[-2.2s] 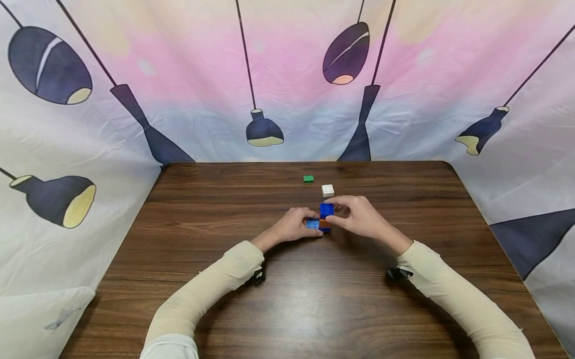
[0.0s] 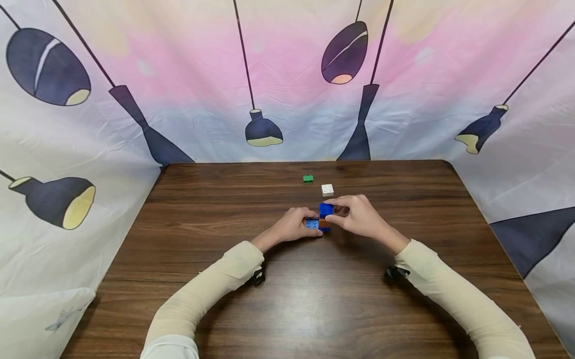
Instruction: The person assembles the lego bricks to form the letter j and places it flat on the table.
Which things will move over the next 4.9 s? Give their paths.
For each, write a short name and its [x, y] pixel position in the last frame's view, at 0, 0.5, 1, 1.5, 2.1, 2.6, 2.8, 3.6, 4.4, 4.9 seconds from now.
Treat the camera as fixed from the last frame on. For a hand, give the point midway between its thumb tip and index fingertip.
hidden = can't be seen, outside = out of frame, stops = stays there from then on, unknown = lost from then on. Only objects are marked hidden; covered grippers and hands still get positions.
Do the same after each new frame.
right hand: [317, 212] [317, 212] [319, 213] [318, 214] [324, 197] [326, 188] stops

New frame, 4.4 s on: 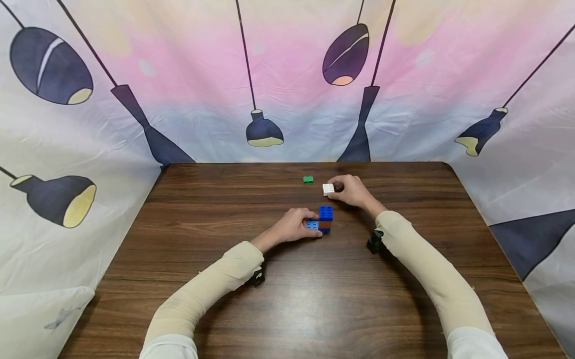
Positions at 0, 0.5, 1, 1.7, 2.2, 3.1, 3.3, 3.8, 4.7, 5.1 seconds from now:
white square lego brick: [328, 188] [330, 187] [333, 186] [329, 196] [327, 204] [327, 208] stops
left hand: [315, 227] [315, 227] [315, 227] [314, 228] [315, 228] [314, 228] [314, 228] [315, 228] [311, 224] [299, 226]
right hand: [321, 190] [323, 187] [324, 187] [322, 197] [320, 205] [318, 210] stops

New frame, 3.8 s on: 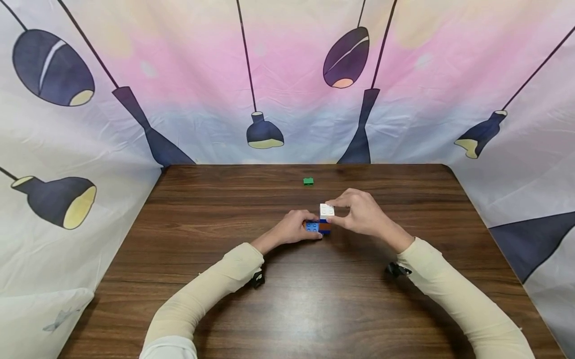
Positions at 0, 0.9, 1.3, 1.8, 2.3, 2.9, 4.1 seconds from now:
dark blue square lego brick: [324, 220] [324, 220] [325, 221] [324, 218] [323, 205] [322, 198] [319, 194]
white square lego brick: [327, 210] [327, 211] [327, 211] [326, 208] [324, 196] [322, 189] [320, 188]
left hand: [315, 229] [311, 226] [299, 227] [295, 226] [295, 221] [295, 216] [293, 213]
right hand: [319, 213] [321, 212] [323, 212] [322, 208] [319, 197] [319, 191] [316, 191]

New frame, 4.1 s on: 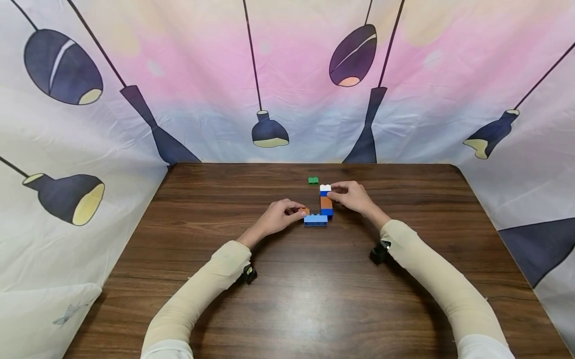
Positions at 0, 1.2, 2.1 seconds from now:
right hand: [321, 190] [307, 176] [315, 182]

